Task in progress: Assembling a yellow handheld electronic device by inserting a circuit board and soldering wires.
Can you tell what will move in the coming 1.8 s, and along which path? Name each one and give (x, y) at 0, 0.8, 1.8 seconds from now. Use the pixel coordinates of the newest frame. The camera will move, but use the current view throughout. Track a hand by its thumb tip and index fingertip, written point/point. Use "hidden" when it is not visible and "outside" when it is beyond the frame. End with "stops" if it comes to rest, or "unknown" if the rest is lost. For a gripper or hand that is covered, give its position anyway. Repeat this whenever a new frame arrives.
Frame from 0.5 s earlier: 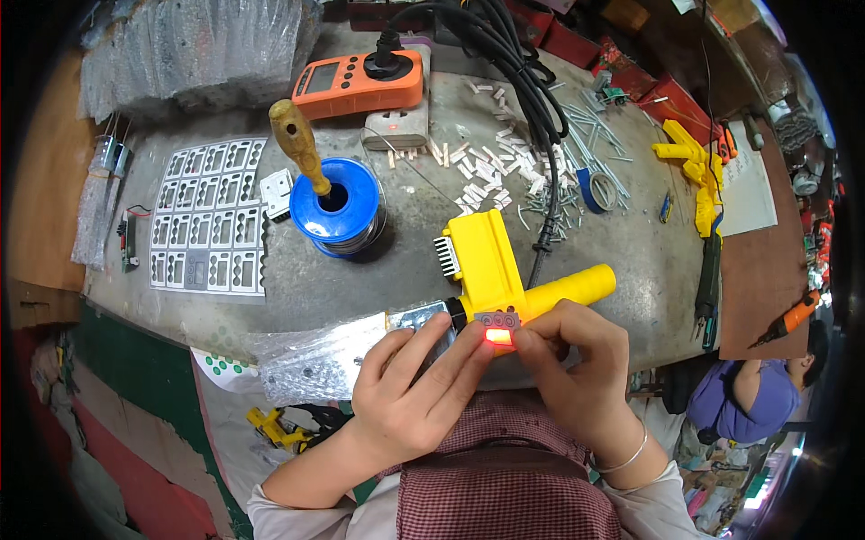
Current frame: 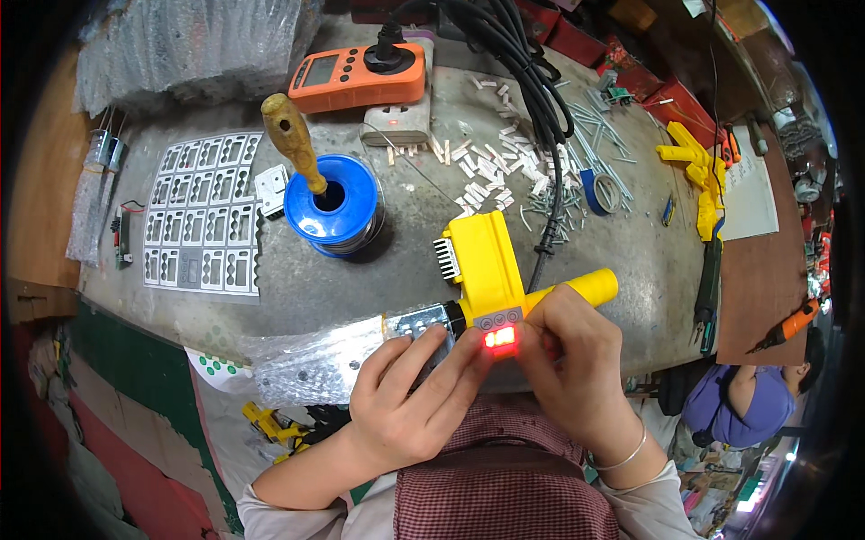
left hand: (456, 383)/(479, 354) (443, 385)/(485, 345) (453, 370)/(475, 324)
right hand: (524, 329)/(536, 335) (518, 313)/(539, 291) (510, 311)/(536, 294)

